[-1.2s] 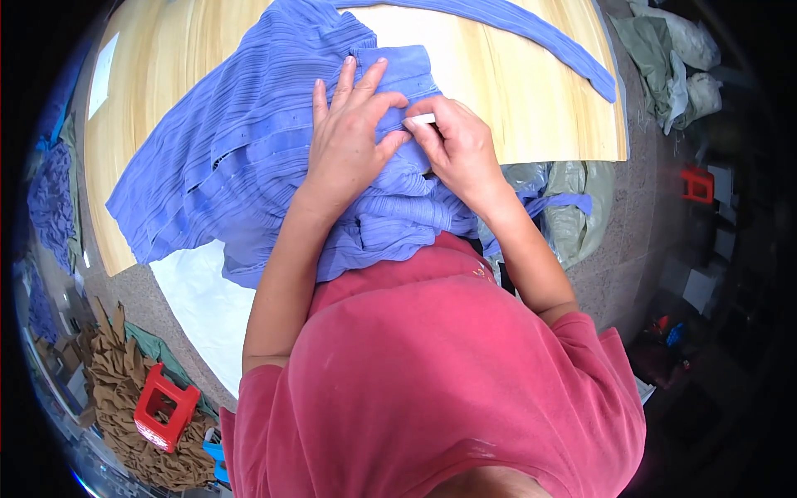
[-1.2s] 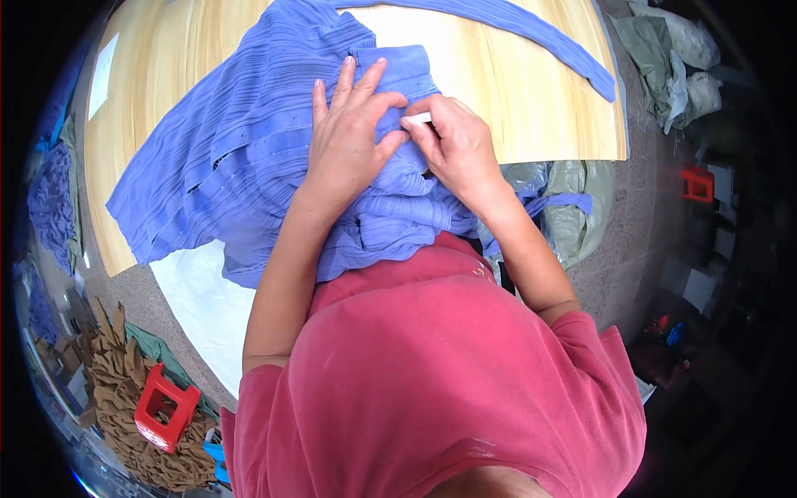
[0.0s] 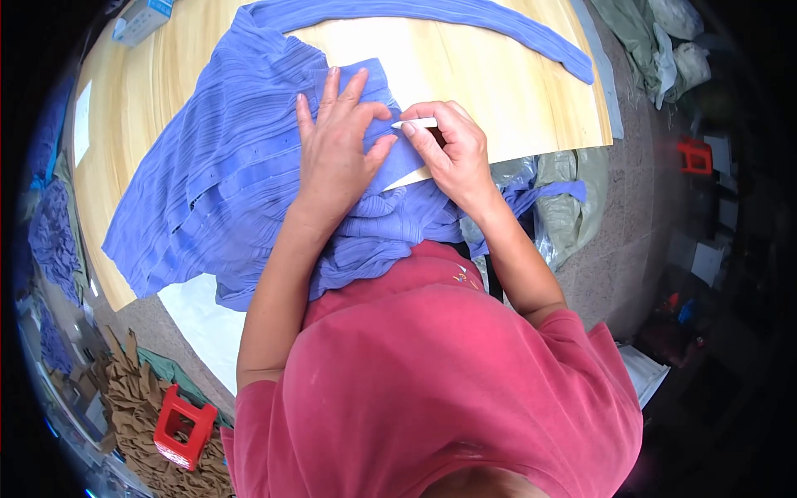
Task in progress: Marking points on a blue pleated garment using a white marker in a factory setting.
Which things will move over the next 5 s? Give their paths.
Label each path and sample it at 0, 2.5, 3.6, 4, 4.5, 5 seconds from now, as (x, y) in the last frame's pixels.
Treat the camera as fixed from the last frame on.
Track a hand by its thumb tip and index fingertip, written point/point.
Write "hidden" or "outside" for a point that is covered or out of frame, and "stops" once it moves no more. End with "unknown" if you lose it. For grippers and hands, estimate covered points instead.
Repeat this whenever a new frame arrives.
white marker: (416, 123) (525, 67) (505, 86) (498, 94) hidden hidden
blue pleated garment: (249, 156) (264, 352) stops
blue pleated garment: hidden (319, 116) (332, 1) (361, 137) outside hidden
left hand: (386, 138)/(381, 118) (165, 206)/(153, 194) unknown
right hand: (406, 127)/(405, 117) (495, 57)/(495, 50) unknown

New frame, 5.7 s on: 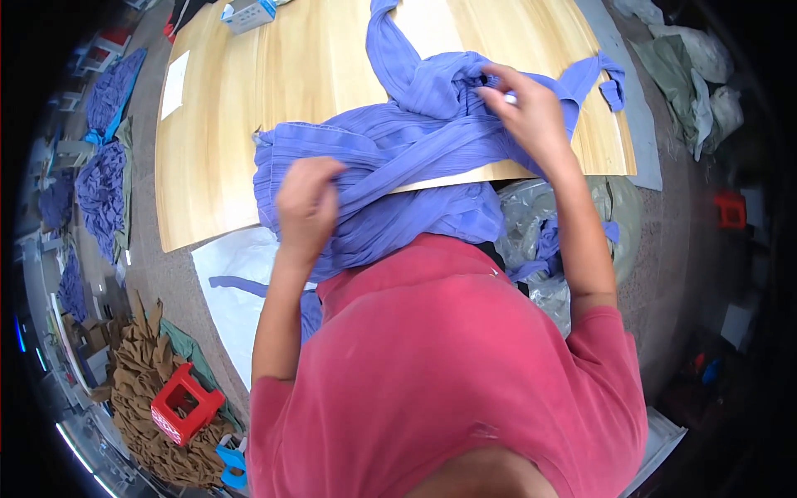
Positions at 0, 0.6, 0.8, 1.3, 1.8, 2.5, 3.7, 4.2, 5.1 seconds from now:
white marker: (509, 98) (485, 64) (514, 76) (588, 120) hidden hidden hidden (343, 187) (333, 155)
blue pleated garment: (417, 139) (419, 88) (420, 81) (416, 82) (427, 117) (408, 133) (402, 140) stops
left hand: (327, 184)/(338, 173) (335, 171)/(339, 160) (293, 133)/(290, 126) (241, 165)/(237, 160) (392, 132)/(390, 109) (282, 175)/(270, 157) (309, 184)/(309, 172) (315, 182)/(308, 167) (321, 185)/(307, 166)
right hand: (485, 94)/(488, 75) (472, 57)/(472, 33) (498, 101)/(499, 82) (556, 111)/(560, 107) (458, 79)/(460, 71) (489, 76)/(492, 63) (339, 190)/(319, 184) (332, 184)/(320, 178) (330, 162)/(323, 155)

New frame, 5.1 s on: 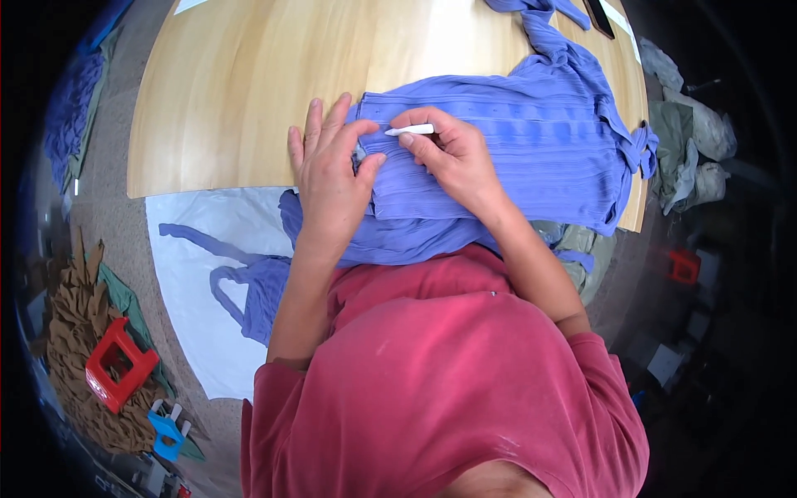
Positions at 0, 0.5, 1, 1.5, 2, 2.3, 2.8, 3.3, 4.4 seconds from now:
white marker: (411, 129) (414, 129) (402, 127) (394, 122) (399, 126) (401, 125) (397, 130) (395, 133) (446, 175)
left hand: (376, 158)/(370, 131) (379, 147)/(374, 128) (356, 149)/(363, 130) stops
right hand: (405, 137)/(396, 125) (406, 139)/(395, 127) (396, 135)/(388, 125) (386, 129)/(382, 120) (389, 133)/(386, 126) (392, 133)/(387, 126) (388, 140)/(383, 130) (387, 141)/(377, 127) (435, 177)/(434, 159)

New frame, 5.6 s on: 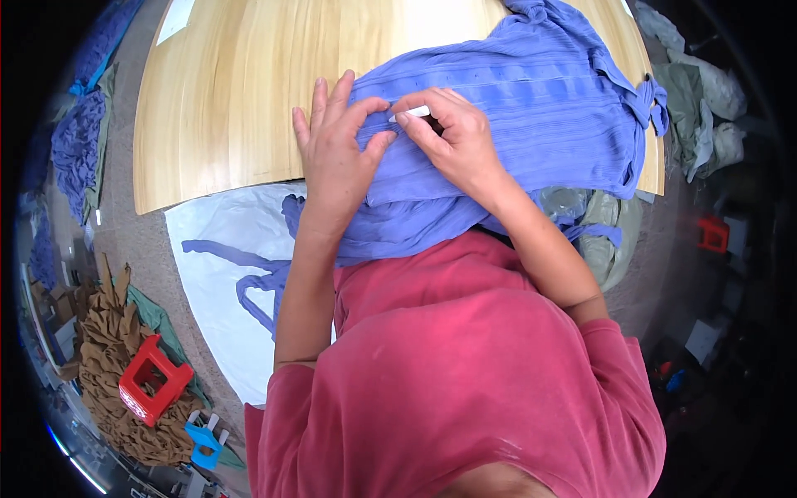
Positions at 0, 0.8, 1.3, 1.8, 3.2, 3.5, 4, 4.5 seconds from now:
white marker: (412, 113) (468, 125) (471, 121) (437, 122) (453, 123) (444, 125) (499, 119) (489, 128)
blue pleated garment: (501, 121) (493, 112) (487, 113) (484, 114) (484, 114) (484, 114) (474, 115) (472, 115)
right hand: (403, 119)/(400, 111) (466, 124)/(466, 123) (466, 123)/(463, 118) (428, 129)/(427, 119) (449, 129)/(448, 119) (436, 128)/(437, 117) (480, 119)/(481, 116) (478, 129)/(480, 121)

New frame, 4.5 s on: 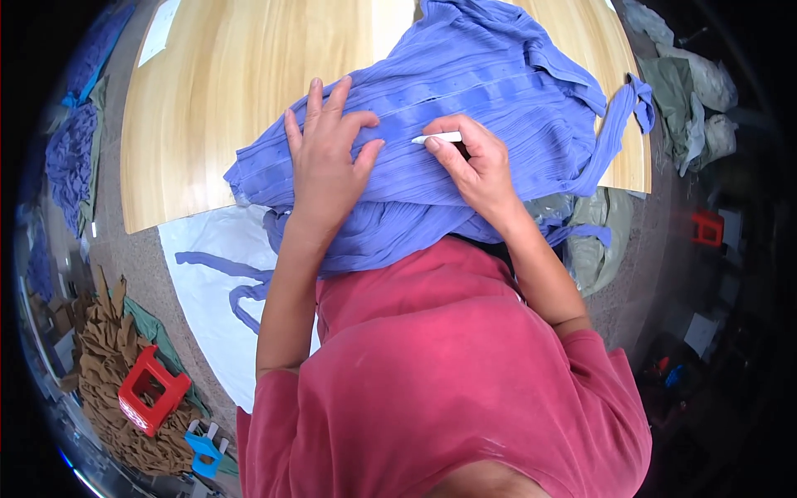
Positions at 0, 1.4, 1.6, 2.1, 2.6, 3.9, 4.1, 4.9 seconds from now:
white marker: (438, 138) (453, 132) (452, 132) (448, 130) (412, 125) (438, 115) (432, 117) (488, 130)
left hand: (375, 142)/(371, 125) (350, 143)/(348, 123) (347, 142)/(346, 124) (387, 142)/(384, 123) (390, 145)/(384, 122) (405, 138)/(403, 115) (405, 139)/(402, 115) (387, 136)/(390, 115)
right hand: (426, 140)/(429, 131) (446, 133)/(445, 132) (442, 134)/(441, 134) (436, 135)/(433, 130) (402, 129)/(401, 121) (435, 122)/(434, 112) (425, 122)/(425, 113) (482, 131)/(483, 133)

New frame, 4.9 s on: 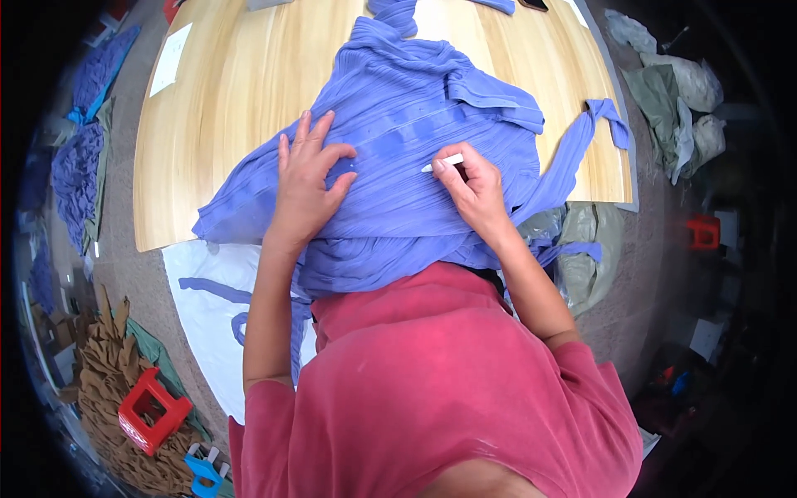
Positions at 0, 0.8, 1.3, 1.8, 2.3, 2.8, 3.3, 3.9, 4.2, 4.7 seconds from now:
white marker: (445, 162) (410, 149) (386, 156) (426, 160) (414, 149) (388, 148) (439, 140) (406, 148) (398, 150) (423, 121)
blue pleated garment: (386, 152) (381, 158) (381, 158) (372, 165) (378, 163) (378, 163) (376, 165) (372, 168) (372, 168) (346, 161)
left hand: (350, 175)/(351, 157) (381, 179)/(368, 147) (382, 178)/(368, 147) (360, 179)/(353, 156) (378, 170)/(372, 148) unknown
right hand: (438, 163)/(440, 164) (404, 157)/(401, 149) (380, 158)/(381, 152) (414, 162)/(421, 158) (406, 155)/(406, 148) (383, 156)/(389, 149) (427, 143)/(431, 141) (398, 153)/(398, 143) (389, 155)/(391, 145) (410, 124)/(416, 125)

